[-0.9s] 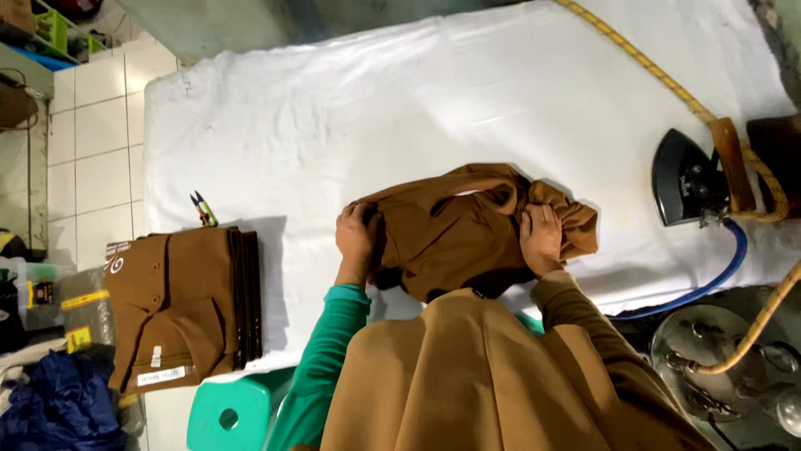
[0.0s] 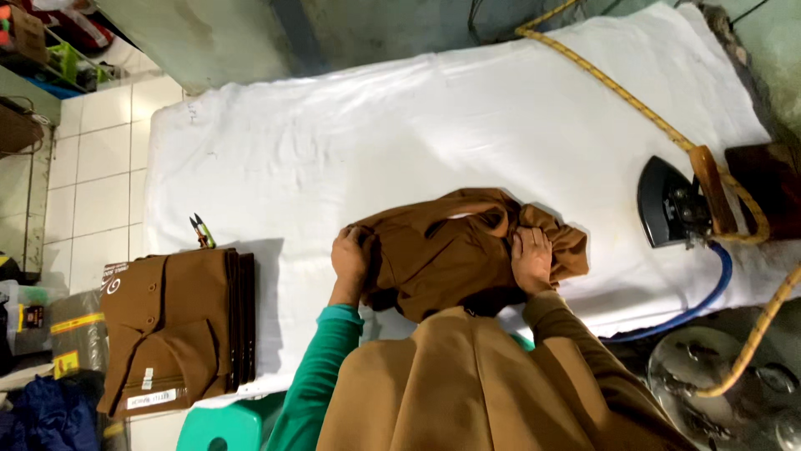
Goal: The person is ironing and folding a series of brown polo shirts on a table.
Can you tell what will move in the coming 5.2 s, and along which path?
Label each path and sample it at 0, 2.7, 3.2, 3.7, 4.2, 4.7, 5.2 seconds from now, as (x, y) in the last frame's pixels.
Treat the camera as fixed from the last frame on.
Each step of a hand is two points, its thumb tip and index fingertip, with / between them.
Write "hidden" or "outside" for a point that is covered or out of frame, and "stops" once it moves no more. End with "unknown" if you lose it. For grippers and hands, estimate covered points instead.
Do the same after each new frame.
brown long-sleeved polo shirt with white lettering: (453, 253) hidden hidden (575, 115) (447, 194) (445, 192) (429, 187)
black steam iron with wooden handle: (682, 203) (682, 203) (682, 203) (682, 203) (682, 203) (680, 200) (711, 185)

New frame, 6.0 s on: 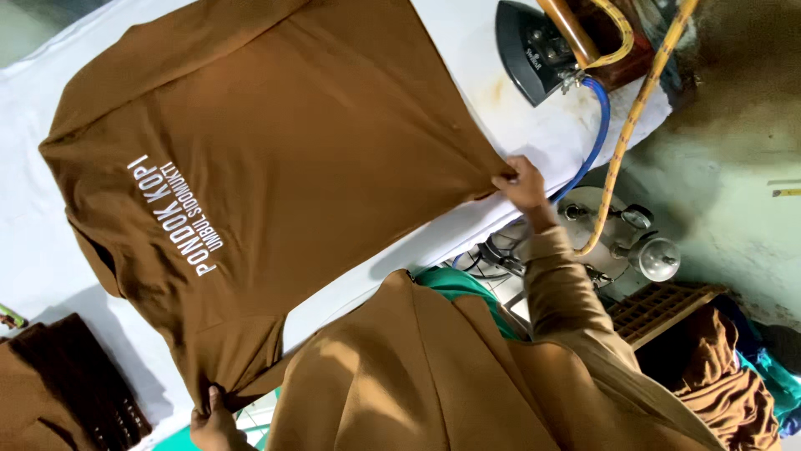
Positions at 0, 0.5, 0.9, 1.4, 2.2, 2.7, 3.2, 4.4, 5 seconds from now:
brown long-sleeved polo shirt with white lettering: (275, 175) (284, 181) (291, 174) (284, 170) (256, 169) (242, 164) (251, 168) (289, 156) (296, 162)
left hand: (210, 386)/(218, 402) (258, 428)/(225, 402) (235, 411)/(231, 413) (254, 390)/(261, 388) (47, 240)/(92, 238) (54, 278)/(65, 296) (109, 307)/(71, 316) (97, 171)/(102, 180) (93, 172)/(89, 188)
right hand: (493, 179)/(501, 165) (510, 179)/(517, 185) (500, 181)/(506, 181) (400, 174)/(400, 139) (385, 174)/(388, 145) (387, 171)/(392, 142) (378, 173)/(386, 143) outside (129, 110)/(126, 108)

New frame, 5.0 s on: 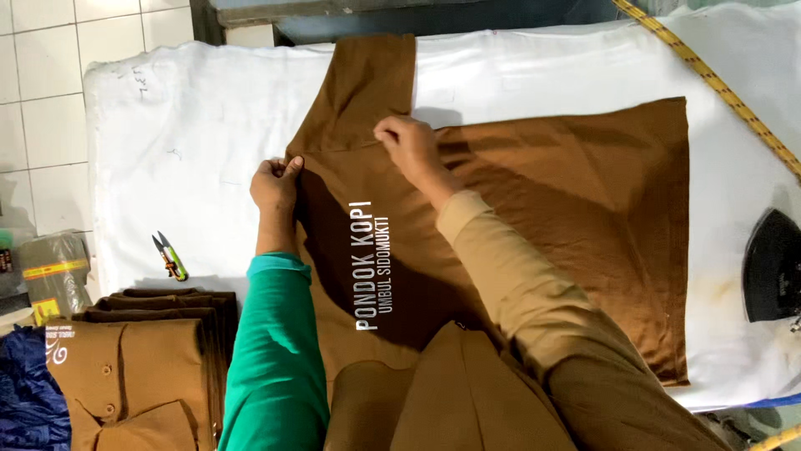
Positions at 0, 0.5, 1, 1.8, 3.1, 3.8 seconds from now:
brown long-sleeved polo shirt with white lettering: (488, 244) (483, 244) (478, 228) (487, 219) (481, 245) (478, 251)
left hand: (302, 158)/(288, 167) (301, 157)/(287, 165) (284, 139)/(276, 161) (364, 84)/(364, 65) (326, 370)/(295, 384) (293, 398)/(283, 408)
right hand: (378, 134)/(377, 131) (478, 139)/(478, 131) (705, 329)/(704, 336) (673, 106)/(695, 98) (663, 347)/(687, 350) (647, 290)/(671, 271)

